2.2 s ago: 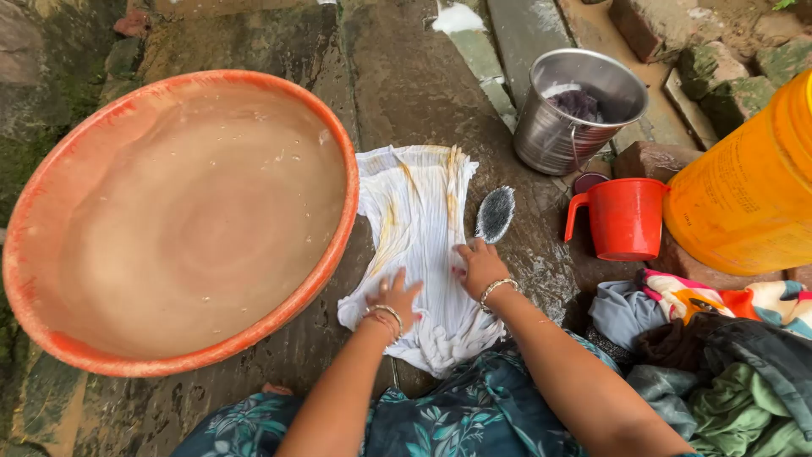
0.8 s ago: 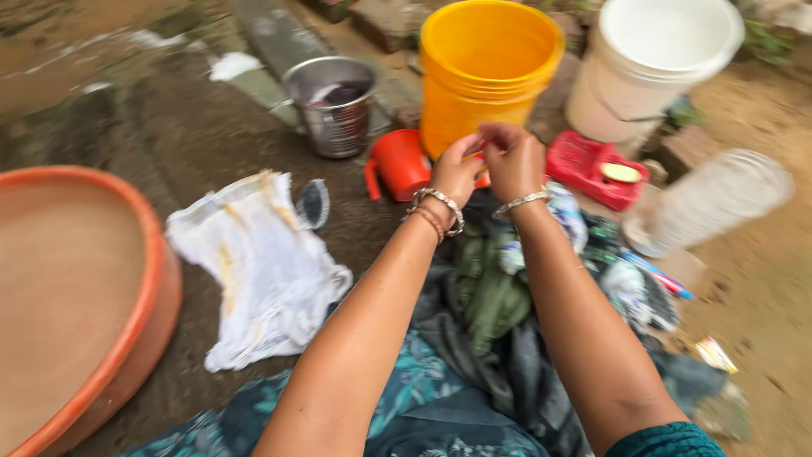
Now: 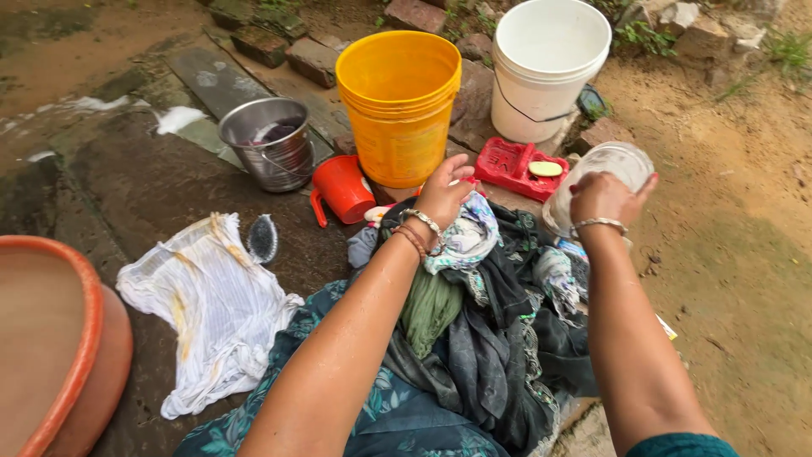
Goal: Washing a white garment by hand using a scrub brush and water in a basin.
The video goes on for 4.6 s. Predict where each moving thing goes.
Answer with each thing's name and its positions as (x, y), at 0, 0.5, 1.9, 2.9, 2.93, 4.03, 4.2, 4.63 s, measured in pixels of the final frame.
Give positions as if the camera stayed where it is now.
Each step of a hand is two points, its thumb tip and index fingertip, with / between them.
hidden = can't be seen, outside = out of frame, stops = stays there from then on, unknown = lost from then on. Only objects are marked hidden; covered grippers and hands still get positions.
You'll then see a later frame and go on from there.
clear plastic detergent jar: (596, 188) (290, 197) (181, 319) (162, 359) (162, 359) (166, 288) (230, 213) (570, 135)
left hand: (470, 182)/(465, 157) (235, 198)/(280, 210) (125, 317)/(178, 295) (99, 399)/(144, 363) (99, 400)/(144, 363) (131, 310)/(164, 261) (195, 240)/(237, 221) (333, 204)/(354, 207)
right hand: (583, 185)/(577, 196) (320, 245)/(318, 241) (192, 309)/(188, 305) (137, 200)/(135, 194) (139, 196)/(136, 189) (164, 274)/(170, 276) (248, 215)/(246, 200) (552, 136)/(551, 136)

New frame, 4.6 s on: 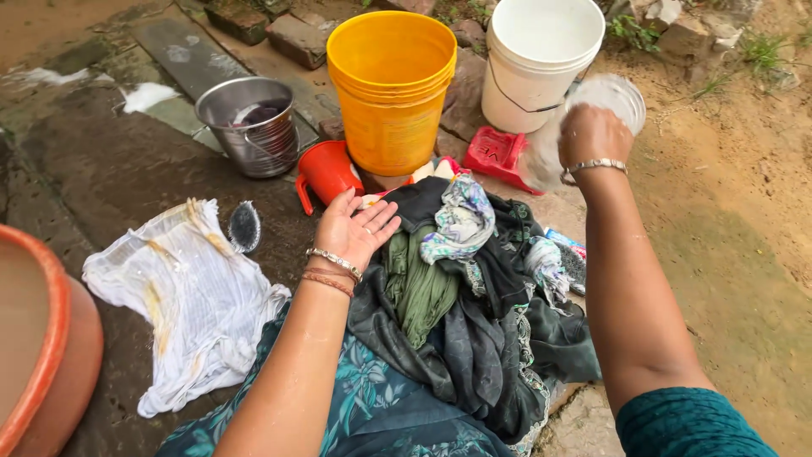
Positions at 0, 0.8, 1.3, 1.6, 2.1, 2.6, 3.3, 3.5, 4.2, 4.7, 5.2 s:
stained white garment: (188, 302) (188, 302) (188, 302) (188, 302) (188, 302) (148, 263) (139, 260) (154, 262) (145, 250) (139, 257) (134, 263)
clear plastic detergent jar: (584, 129) (570, 168) (560, 175) (560, 175) hidden hidden hidden hidden hidden hidden hidden
left hand: (347, 191)/(364, 194) (386, 180)/(396, 181) (325, 190)/(341, 187) (188, 220)/(213, 211) (185, 299)/(187, 294) (189, 322)/(161, 315) (181, 322)/(150, 316) (181, 323)/(149, 318) stops
right hand: (564, 130)/(563, 130) (566, 158)/(574, 152) (418, 136)/(422, 105) (233, 197)/(226, 170) (188, 275)/(191, 271) (190, 237)/(187, 212) (159, 240)/(163, 217) (160, 282)/(155, 273) (193, 283)/(173, 270) (140, 277)/(123, 262) (170, 245)/(158, 225)

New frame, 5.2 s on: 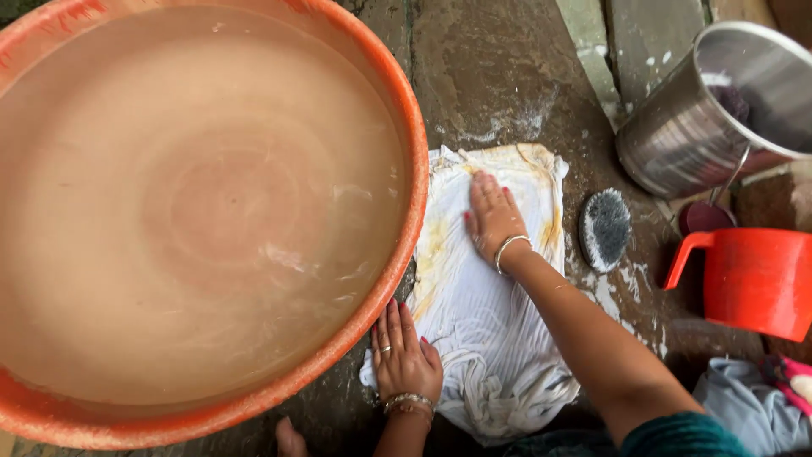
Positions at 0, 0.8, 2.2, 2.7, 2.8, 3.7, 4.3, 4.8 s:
stained white garment: (480, 286) (488, 289) (499, 309) (513, 315) (518, 320) (529, 340) (521, 337) (520, 349)
oval scrub brush: (605, 230) (605, 230) (605, 230) (605, 230) (605, 230) (605, 230) (617, 235) (603, 276)
left hand: (422, 338)/(399, 303) (422, 339)/(401, 303) (446, 312)/(431, 273) (506, 378)/(496, 367) (523, 376)/(506, 380) (449, 307)/(428, 262) (446, 307)/(442, 303) (438, 314)/(431, 304)
right hand: (468, 211)/(476, 177) (456, 212)/(476, 175) (517, 220)/(537, 189) (572, 251)/(574, 247) (584, 255)/(585, 236) (478, 270)/(479, 229) (599, 256)/(629, 211) (574, 308)/(609, 260)

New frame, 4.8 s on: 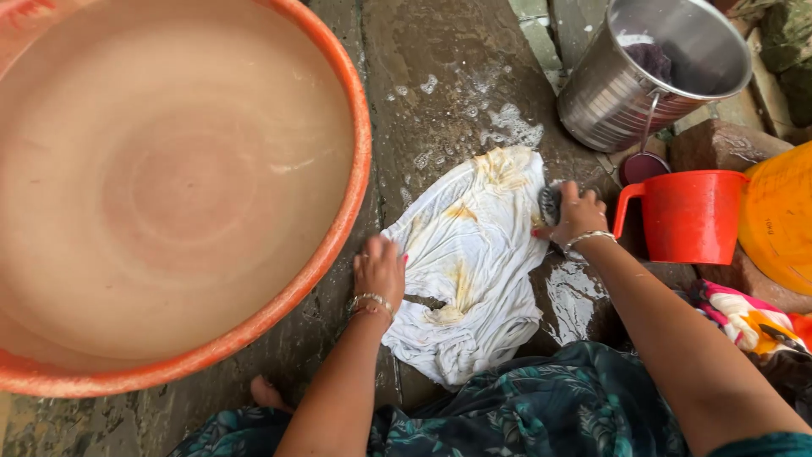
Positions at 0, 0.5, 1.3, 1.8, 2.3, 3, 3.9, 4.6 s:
stained white garment: (467, 264) (464, 265) (471, 277) (487, 288) (508, 270) (477, 292) (576, 236) (482, 254)
oval scrub brush: (554, 206) (568, 212) (609, 266) stops
left hand: (405, 257)/(398, 249) (372, 225)/(372, 226) (450, 200)/(466, 191) (482, 254)/(485, 250) (499, 365)/(513, 310) (431, 224)/(441, 223) (460, 154)/(420, 90) (489, 206)/(420, 157)
right hand: (531, 239)/(560, 191) (552, 251)/(580, 184) (505, 233)/(503, 211) (626, 191)/(608, 181) (620, 203)/(575, 176) (591, 188)/(580, 179) outside/(727, 76) (528, 243)/(484, 255)

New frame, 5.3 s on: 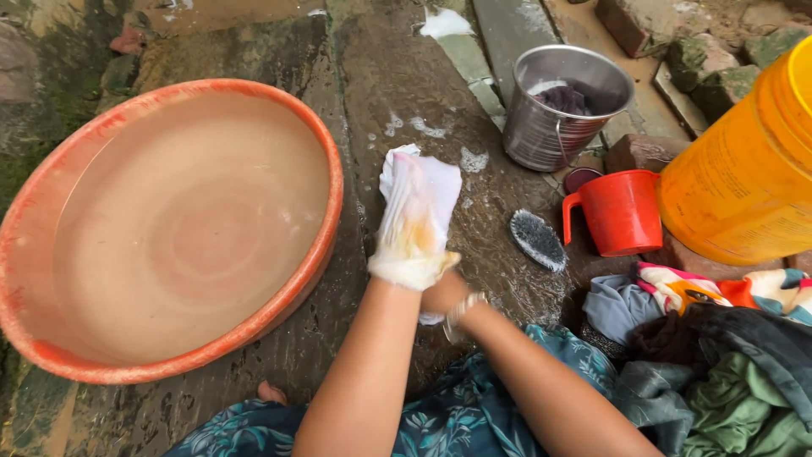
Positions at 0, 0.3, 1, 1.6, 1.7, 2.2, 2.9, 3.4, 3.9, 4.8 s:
stained white garment: (416, 222) (425, 236) (423, 231) (437, 246) (436, 247) (446, 255) (448, 255) (436, 285) (426, 186) (416, 105)
left hand: (430, 173)/(413, 159) (435, 168)/(412, 152) (425, 185)/(390, 159) (392, 173)/(415, 155) (374, 169)/(419, 142) (412, 196)/(425, 173) (324, 216)/(368, 201) (414, 246)/(426, 251) (349, 159)/(335, 103) (377, 122)/(343, 82)
right hand: (399, 279)/(395, 254) (427, 217)/(434, 183) (457, 180)/(436, 183) (442, 229)/(453, 222) (441, 238)/(451, 226) (477, 194)/(475, 185) (529, 180)/(508, 172) (493, 211)/(482, 209) (515, 158)/(532, 104) (462, 95)/(485, 55)

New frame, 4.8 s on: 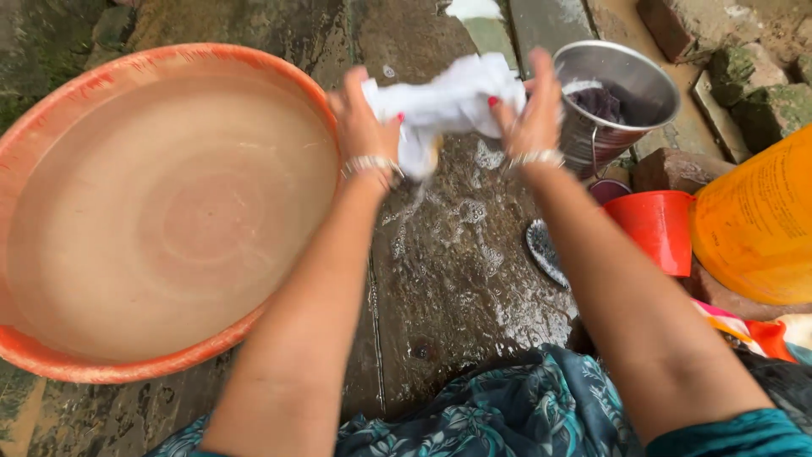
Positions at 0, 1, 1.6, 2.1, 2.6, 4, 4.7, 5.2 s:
stained white garment: (444, 104) (436, 220) (434, 210) (423, 176) (423, 172) (423, 186) (418, 190) (421, 181)
oval scrub brush: (544, 251) (533, 243) (533, 252) (533, 252) (533, 252) (533, 252) (483, 238) hidden
left hand: (396, 119)/(362, 70) (417, 300)/(421, 281) (424, 254)/(403, 227) (402, 187)/(361, 170) (456, 254)/(446, 252) (440, 272)/(435, 262) (441, 314)/(441, 296) (428, 315)/(435, 311)
right hand: (499, 97)/(533, 53) (526, 254)/(547, 215) (493, 269)/(514, 252) (493, 186)/(500, 173) (465, 235)/(463, 242) (468, 268)/(462, 264) (491, 265)/(497, 222) (441, 307)/(419, 276)

